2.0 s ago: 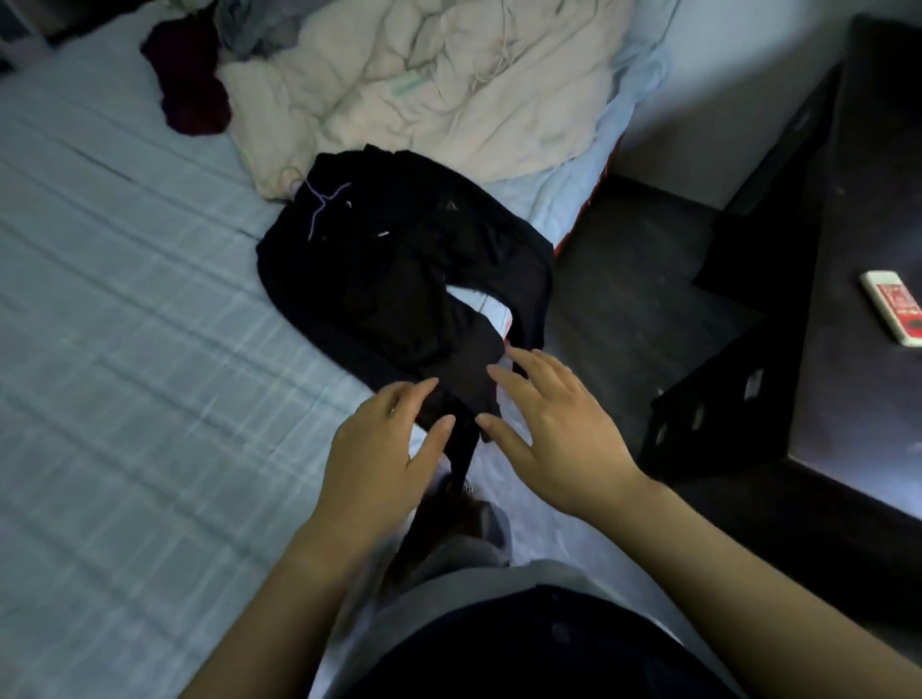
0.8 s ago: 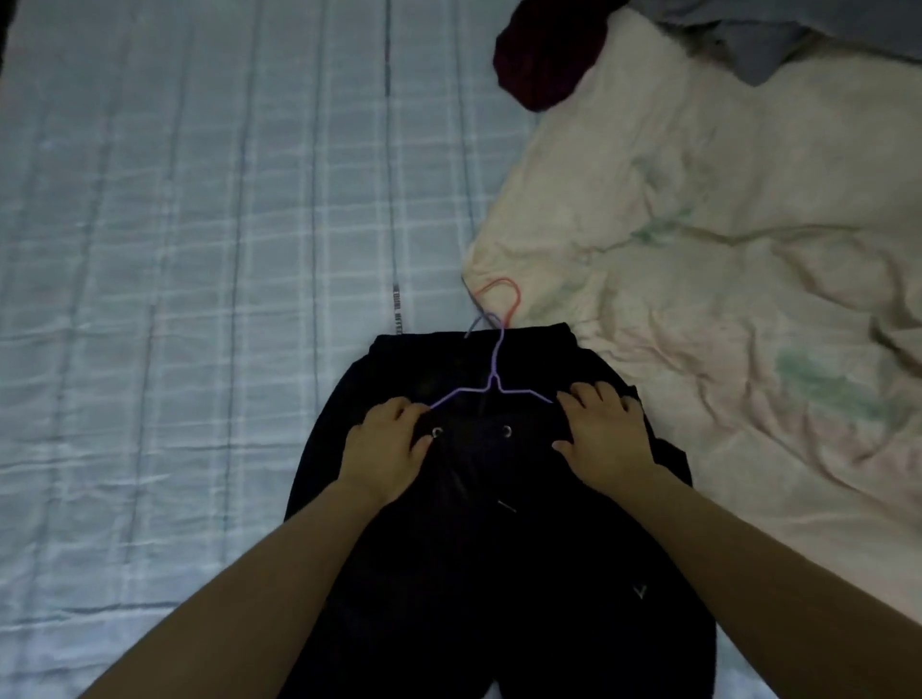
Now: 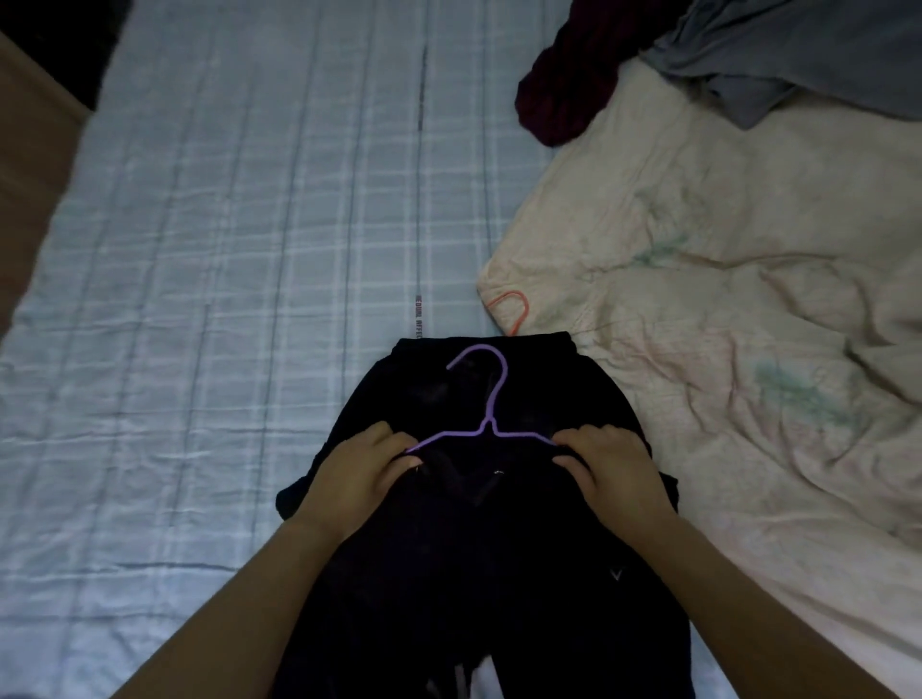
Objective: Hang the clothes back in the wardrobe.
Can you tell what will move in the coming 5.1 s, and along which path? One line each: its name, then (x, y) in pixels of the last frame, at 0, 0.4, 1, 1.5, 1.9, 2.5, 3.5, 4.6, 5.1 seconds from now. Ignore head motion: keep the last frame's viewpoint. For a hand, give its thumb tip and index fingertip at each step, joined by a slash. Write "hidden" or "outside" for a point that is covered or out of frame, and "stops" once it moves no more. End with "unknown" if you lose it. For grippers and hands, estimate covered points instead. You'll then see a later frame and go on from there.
black drawstring pants on purple hanger: (483, 569) outside hidden hidden hidden hidden hidden hidden hidden
left hand: (420, 453)/(421, 451) outside/(200, 681) unknown
right hand: (555, 458)/(554, 447) (432, 688)/(397, 632) unknown

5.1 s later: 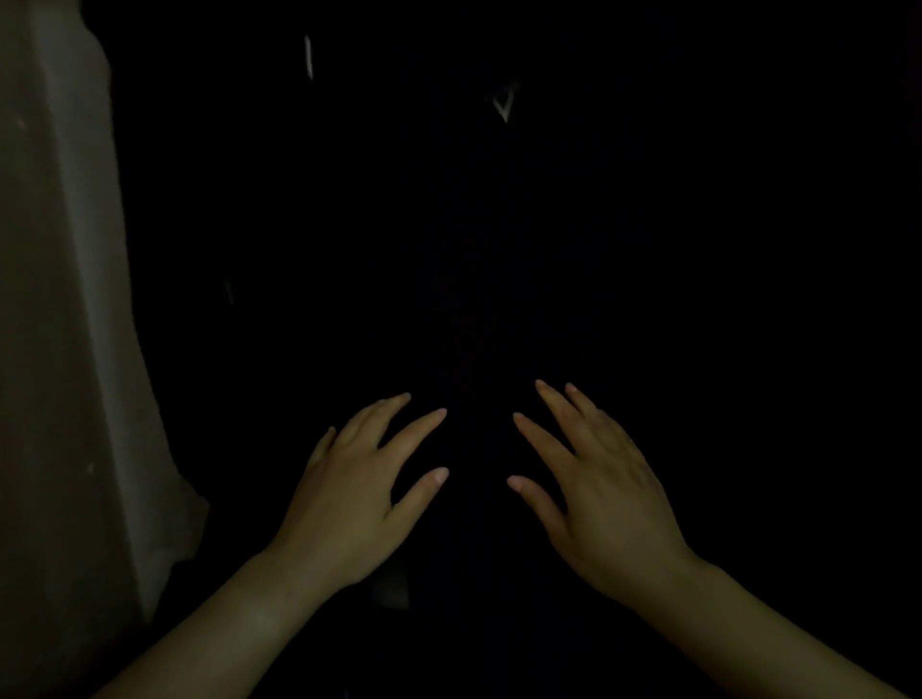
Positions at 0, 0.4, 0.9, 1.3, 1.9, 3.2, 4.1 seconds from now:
left hand: (439, 468)/(441, 398) outside unknown
right hand: (514, 472)/(522, 416) outside unknown

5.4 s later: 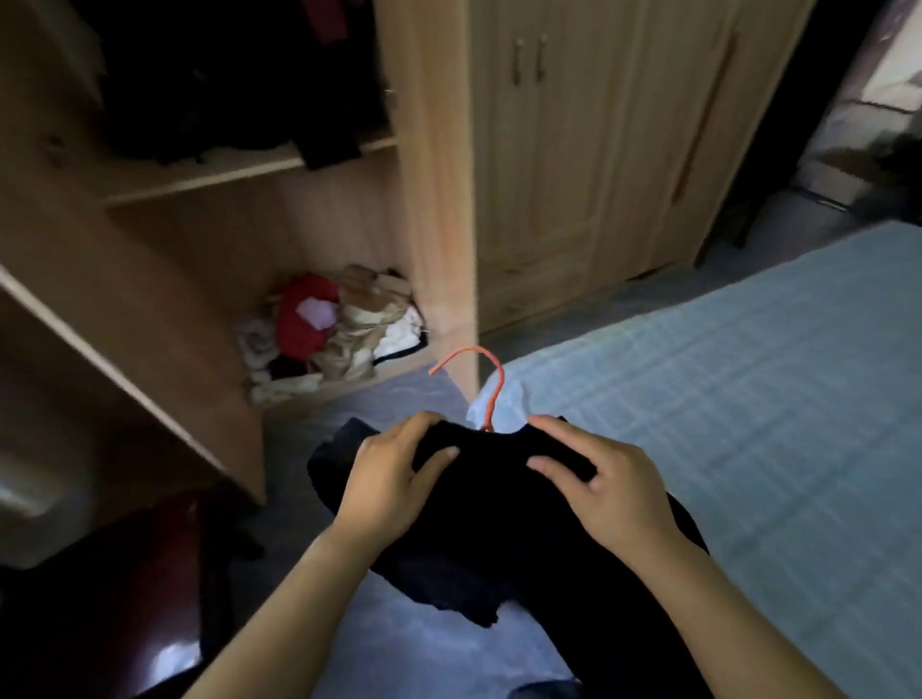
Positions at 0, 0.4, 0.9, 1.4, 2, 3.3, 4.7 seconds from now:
black pants on orange hanger: (511, 540) (336, 384) (241, 180) outside outside (199, 3) (199, 3)
left hand: (455, 448)/(446, 428) (242, 282)/(234, 264) (132, 65)/(127, 75) outside outside outside (191, 219)/(178, 226)
right hand: (529, 461)/(529, 414) (318, 273)/(310, 242) (205, 41)/(187, 10) outside outside outside (233, 193)/(244, 198)

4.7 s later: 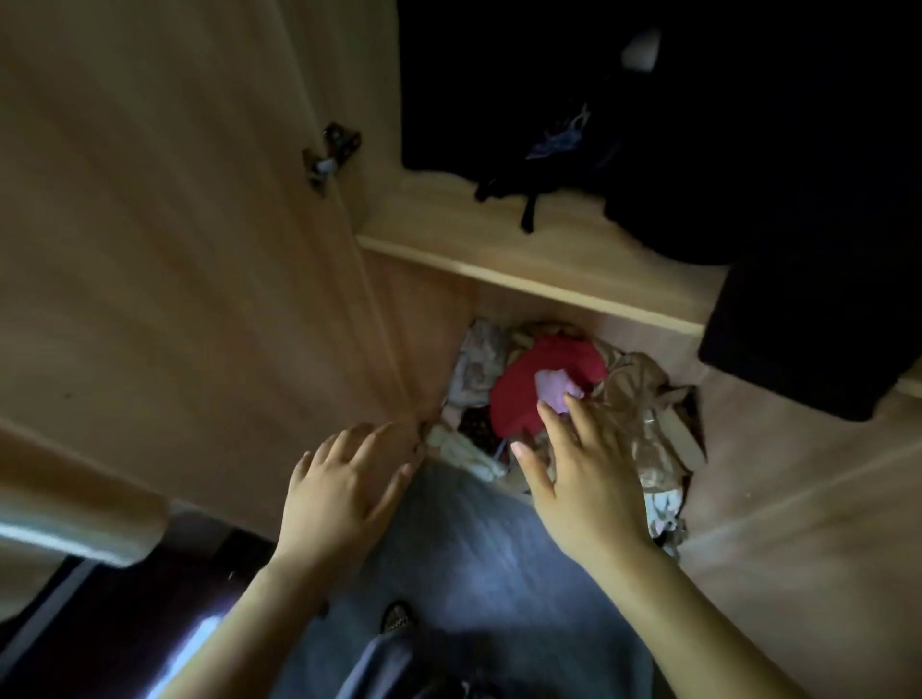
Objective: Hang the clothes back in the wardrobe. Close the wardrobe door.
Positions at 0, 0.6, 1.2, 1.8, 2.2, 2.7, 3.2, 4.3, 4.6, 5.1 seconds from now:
wooden wardrobe door with brass handle: (158, 274) (158, 274) (132, 200) (304, 170) (457, 49) (493, 4) (490, 8) (628, 537) stops
wooden wardrobe door with brass handle: (843, 591) (843, 591) (843, 591) (843, 591) (843, 591) (843, 591) (843, 591) outside outside outside
left hand: (406, 467)/(393, 431) (42, 573)/(70, 517) outside (128, 364)/(175, 281) (458, 225)/(482, 145) (541, 167)/(561, 101) (543, 168)/(566, 102) outside outside outside
right hand: (519, 440)/(543, 416) (144, 521)/(203, 452) outside (203, 435)/(209, 377) (561, 311)/(623, 234) (635, 218)/(686, 146) (647, 218)/(698, 163) unknown

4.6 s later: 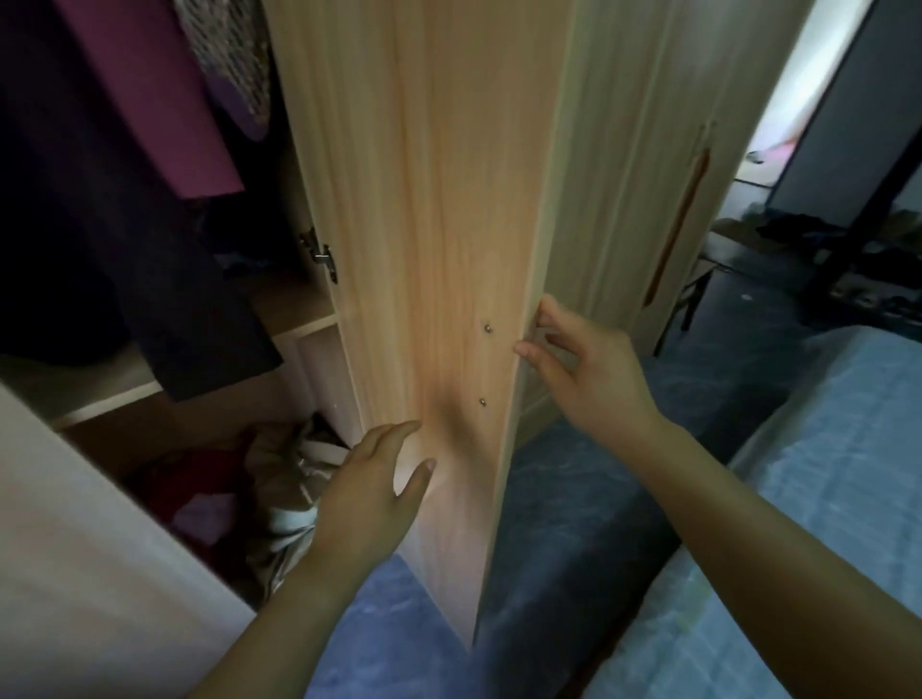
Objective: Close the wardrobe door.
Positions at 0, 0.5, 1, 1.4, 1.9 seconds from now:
wooden wardrobe door with brass handle: (432, 274) (235, 333) (25, 258) outside outside
left hand: (435, 457)/(421, 419) (321, 493)/(295, 447) (65, 463)/(54, 452) outside outside
right hand: (516, 341)/(517, 303) (312, 414)/(297, 350) (85, 354)/(51, 269) (38, 320)/(9, 247) (32, 293)/(11, 228)

